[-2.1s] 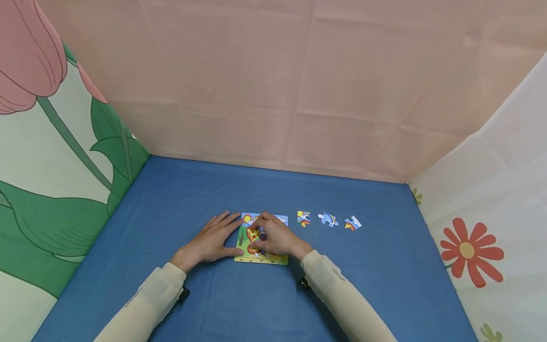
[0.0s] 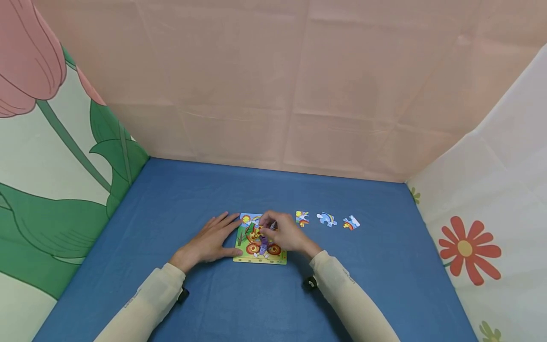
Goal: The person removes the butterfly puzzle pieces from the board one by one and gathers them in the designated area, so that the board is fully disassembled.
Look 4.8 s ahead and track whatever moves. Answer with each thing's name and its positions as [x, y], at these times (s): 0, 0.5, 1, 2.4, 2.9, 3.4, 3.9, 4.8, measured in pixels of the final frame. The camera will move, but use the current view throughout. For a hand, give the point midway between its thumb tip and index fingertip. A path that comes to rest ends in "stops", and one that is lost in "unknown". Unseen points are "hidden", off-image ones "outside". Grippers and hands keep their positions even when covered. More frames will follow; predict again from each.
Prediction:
green puzzle piece with yellow wing: [254, 231] [280, 231] [299, 235] [301, 237] stops
right hand: [256, 229] [282, 229] [300, 234] [302, 235] [302, 235] [300, 234] [285, 233] [262, 235]

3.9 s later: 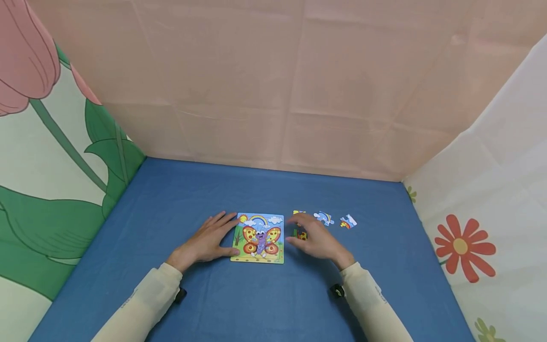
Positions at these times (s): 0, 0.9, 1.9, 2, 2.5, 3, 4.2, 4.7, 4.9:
right hand: [282, 232] [259, 235] [254, 236] [255, 236] [254, 235] [254, 235] [255, 232] stops

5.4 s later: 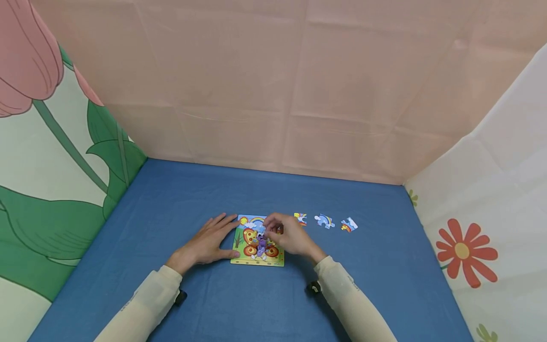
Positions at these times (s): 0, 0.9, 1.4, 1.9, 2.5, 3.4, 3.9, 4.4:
purple butterfly face puzzle piece: [262, 237] [286, 234] [301, 237] [320, 244] [323, 242] stops
right hand: [260, 231] [286, 227] [302, 231] [321, 238] [324, 235] [323, 234] [318, 233] [294, 234]

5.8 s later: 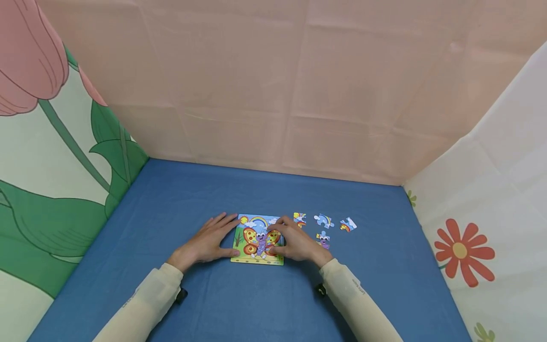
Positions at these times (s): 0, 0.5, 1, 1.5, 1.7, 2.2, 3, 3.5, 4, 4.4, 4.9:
yellow wing puzzle piece with purple tab: [273, 237] [274, 238] [274, 236] [274, 235] [274, 236] [274, 237] [288, 236] [306, 239] [329, 241] [343, 244] [346, 244]
right hand: [264, 241] [264, 242] [264, 241] [266, 236] [266, 236] [268, 236] [283, 231] [304, 235] [328, 238] [344, 242] [346, 243]

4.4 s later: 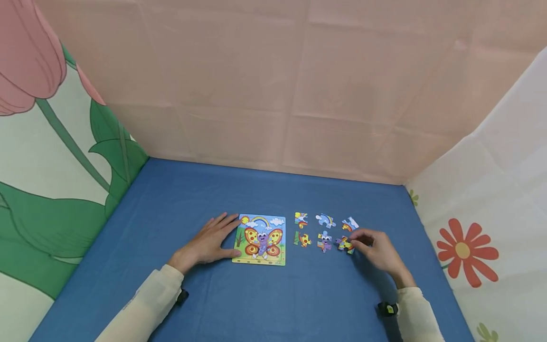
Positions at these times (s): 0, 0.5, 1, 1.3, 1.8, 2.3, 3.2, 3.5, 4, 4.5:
right hand: [346, 242] [348, 244] [346, 244] [342, 238] [300, 233] [264, 240] [241, 249] stops

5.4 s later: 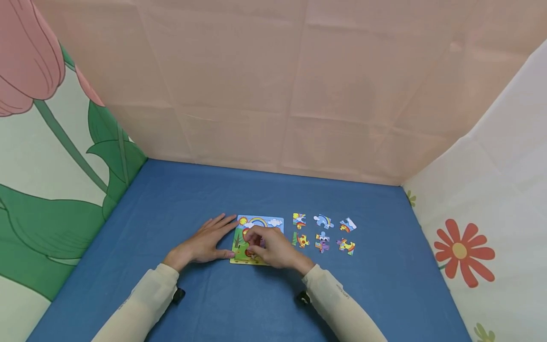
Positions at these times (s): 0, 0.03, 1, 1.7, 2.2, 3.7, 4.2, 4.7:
green corner puzzle piece with orange wing: [244, 253] [245, 253] [295, 260] [298, 264] [298, 264] [297, 270] hidden hidden
right hand: [243, 246] [244, 246] [294, 254] [295, 257] [295, 257] [267, 250] [254, 249] [251, 250]

